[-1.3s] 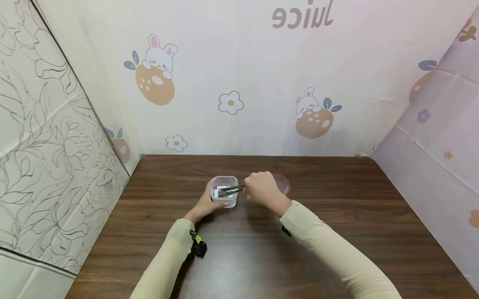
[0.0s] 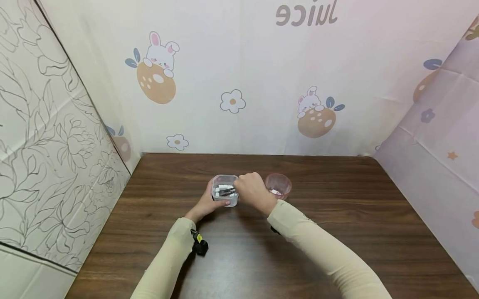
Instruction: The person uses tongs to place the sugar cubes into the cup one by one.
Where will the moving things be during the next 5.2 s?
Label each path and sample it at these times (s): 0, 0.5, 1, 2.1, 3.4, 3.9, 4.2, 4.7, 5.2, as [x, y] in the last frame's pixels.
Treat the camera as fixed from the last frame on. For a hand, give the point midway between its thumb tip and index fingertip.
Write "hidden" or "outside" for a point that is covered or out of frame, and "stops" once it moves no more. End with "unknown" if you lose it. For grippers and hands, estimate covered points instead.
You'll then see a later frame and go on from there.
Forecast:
metal tongs: [230, 191] [229, 191] [233, 189] [251, 182] [281, 179] [292, 183] [291, 186] [288, 184] [287, 180]
white sugar cube: hidden hidden [220, 192] [234, 183] [263, 177] [273, 181] [274, 185] [273, 192] [273, 192]
right hand: [249, 192] [250, 192] [256, 193] [274, 185] [308, 184] [317, 188] [316, 191] [313, 189] [313, 186]

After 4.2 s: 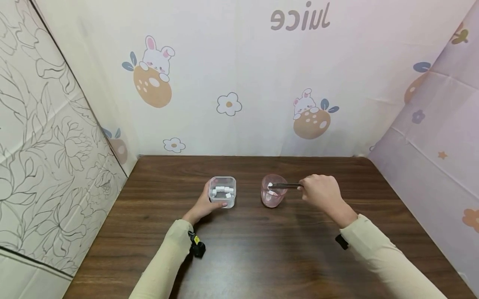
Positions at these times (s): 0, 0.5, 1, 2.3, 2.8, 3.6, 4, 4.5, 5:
metal tongs: [287, 186] [284, 185] [283, 181] [252, 179] [238, 183] [231, 188] [227, 190] stops
right hand: [311, 191] [309, 189] [309, 186] [276, 182] [261, 186] [251, 191] [250, 190] stops

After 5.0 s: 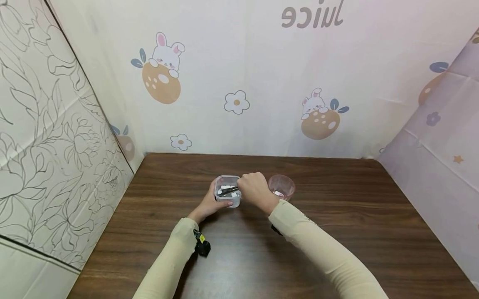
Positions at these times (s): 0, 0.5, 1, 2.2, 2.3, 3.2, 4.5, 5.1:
metal tongs: [231, 189] [236, 187] [244, 183] [287, 178] [291, 179] [292, 188] [290, 188] [289, 174]
white sugar cube: [220, 192] [223, 189] [229, 185] [269, 176] [272, 177] [278, 189] stops
right hand: [252, 190] [258, 189] [267, 187] [314, 184] [317, 185] [318, 190] [317, 188] [317, 178]

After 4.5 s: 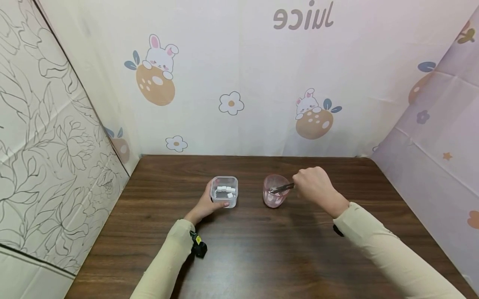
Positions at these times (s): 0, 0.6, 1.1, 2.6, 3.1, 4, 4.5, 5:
metal tongs: [284, 188] [284, 173] [267, 169] [230, 185] [227, 186] stops
right hand: [311, 187] [310, 177] [292, 172] [253, 185] [248, 182] [245, 183] [243, 185] [247, 185]

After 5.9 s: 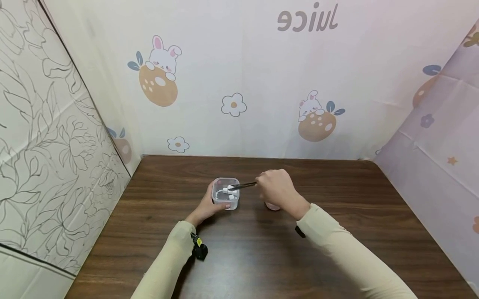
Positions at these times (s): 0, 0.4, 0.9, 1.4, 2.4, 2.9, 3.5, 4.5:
metal tongs: [245, 185] [257, 181] [278, 178] [293, 181] [288, 185] [287, 187] [285, 188] [282, 180]
white sugar cube: [230, 188] [240, 180] [260, 177] [276, 179] [273, 187] stops
right hand: [268, 189] [283, 183] [305, 181] [320, 187] [318, 189] [314, 189] [314, 188] [311, 182]

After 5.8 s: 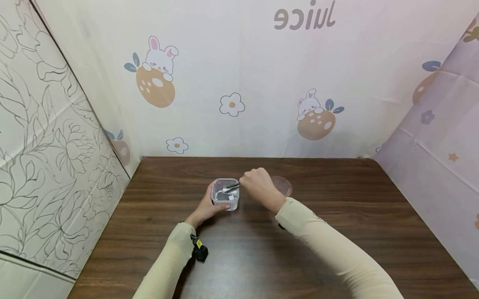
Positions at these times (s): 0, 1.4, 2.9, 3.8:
metal tongs: [234, 187] [230, 189] [253, 180] [284, 177]
white sugar cube: [225, 190] [224, 191] [237, 181] [267, 176]
right hand: [258, 184] [251, 186] [279, 182] [311, 182]

